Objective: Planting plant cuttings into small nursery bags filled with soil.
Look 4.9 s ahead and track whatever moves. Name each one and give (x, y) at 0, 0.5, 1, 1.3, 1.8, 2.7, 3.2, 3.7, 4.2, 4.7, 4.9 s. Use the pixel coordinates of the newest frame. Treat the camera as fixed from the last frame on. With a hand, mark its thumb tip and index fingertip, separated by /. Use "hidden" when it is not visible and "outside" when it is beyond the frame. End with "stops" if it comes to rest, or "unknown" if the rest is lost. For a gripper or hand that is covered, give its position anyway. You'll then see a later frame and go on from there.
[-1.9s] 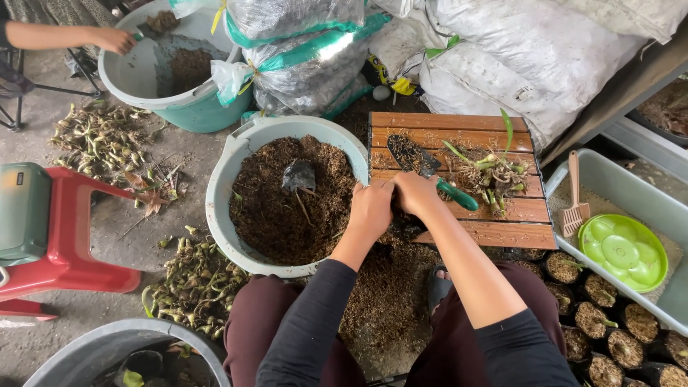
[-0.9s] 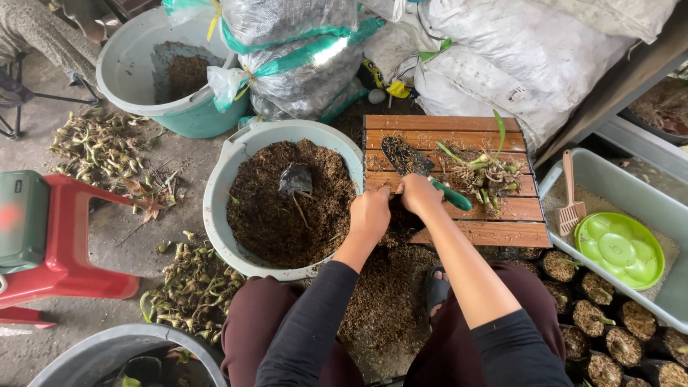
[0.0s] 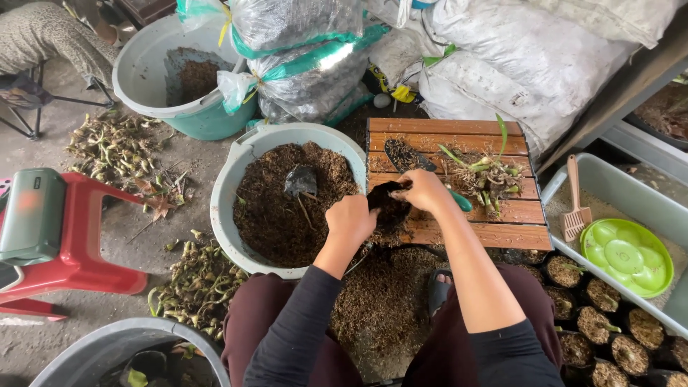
left hand: (371, 210)/(360, 219) (378, 189)/(378, 192) (376, 195)/(369, 192) (370, 207)/(365, 211) (388, 189)/(386, 190) (371, 189)/(369, 199) (382, 198)/(381, 198) (370, 194)/(369, 196) stops
right hand: (401, 200)/(399, 189) (392, 189)/(386, 188) (404, 199)/(409, 189) (412, 198)/(414, 194) (397, 203)/(396, 195) (409, 214)/(412, 206) (398, 200)/(393, 191) (396, 215)/(396, 194) (394, 206)/(391, 193) (399, 204)/(390, 190) (390, 200)/(380, 196)

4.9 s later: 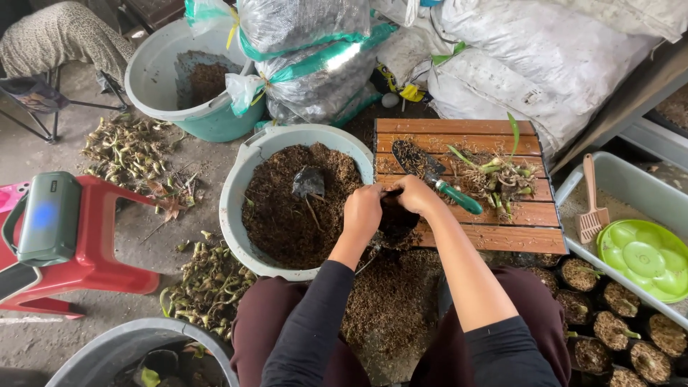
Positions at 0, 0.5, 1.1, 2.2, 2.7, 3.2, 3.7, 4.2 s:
left hand: (379, 194)/(378, 199) (384, 197)/(388, 192) (378, 202)/(380, 201) (383, 205)/(374, 184) (391, 191)/(395, 195) (372, 192)/(373, 195) (380, 189)/(382, 196) (384, 189)/(382, 193)
right hand: (399, 202)/(388, 197) (403, 197)/(396, 194) (390, 203)/(386, 197) (415, 204)/(412, 186) (405, 200)/(403, 196) (416, 208)/(418, 198) (399, 203)/(390, 194) (393, 195)/(389, 190)

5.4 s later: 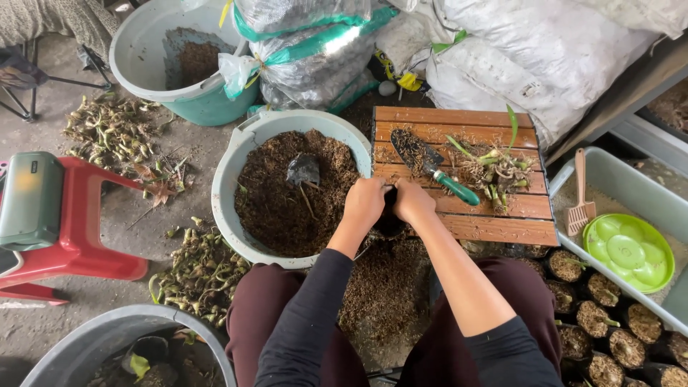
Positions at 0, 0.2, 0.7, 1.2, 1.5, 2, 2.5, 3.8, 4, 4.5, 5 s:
small black plastic nursery bag: (390, 213) (390, 210) (397, 210) (393, 212) (391, 210) (403, 204) stops
left hand: (385, 189)/(384, 189) (377, 193)/(373, 188) (378, 192)/(383, 192) (380, 192)/(382, 199) (380, 193)/(375, 186) (392, 198)/(378, 175) (389, 184)/(392, 188) (386, 190)/(391, 183) (382, 188)/(386, 186) (380, 193)/(373, 194) (399, 183)/(397, 188)
right hand: (398, 204)/(395, 190) (413, 207)/(413, 187) (411, 202)/(399, 188) (397, 187)/(391, 185) (409, 204)/(411, 189) (421, 190)/(419, 176) (409, 190)/(399, 185) (400, 188)/(390, 182) (399, 187)/(394, 180) (423, 192)/(416, 184) (413, 200)/(409, 182)

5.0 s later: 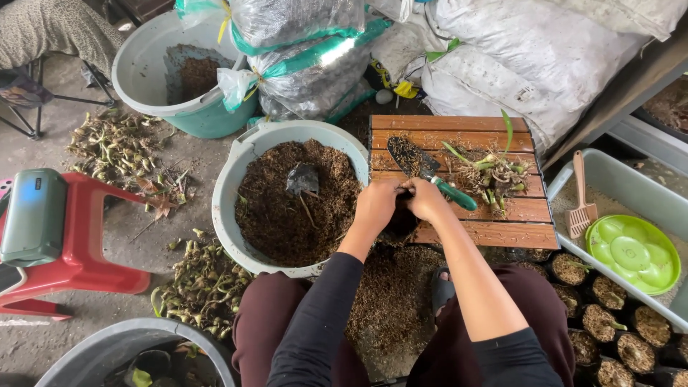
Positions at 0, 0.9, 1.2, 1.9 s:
small black plastic nursery bag: (400, 216) (399, 217) (398, 216) (386, 211)
left hand: (396, 191)/(394, 195) (387, 194)/(386, 200) (387, 193)/(387, 196) (372, 205)/(365, 180)
right hand: (410, 207)/(406, 189) (408, 203)/(402, 186) (401, 194)/(400, 183) (396, 209)/(398, 184)

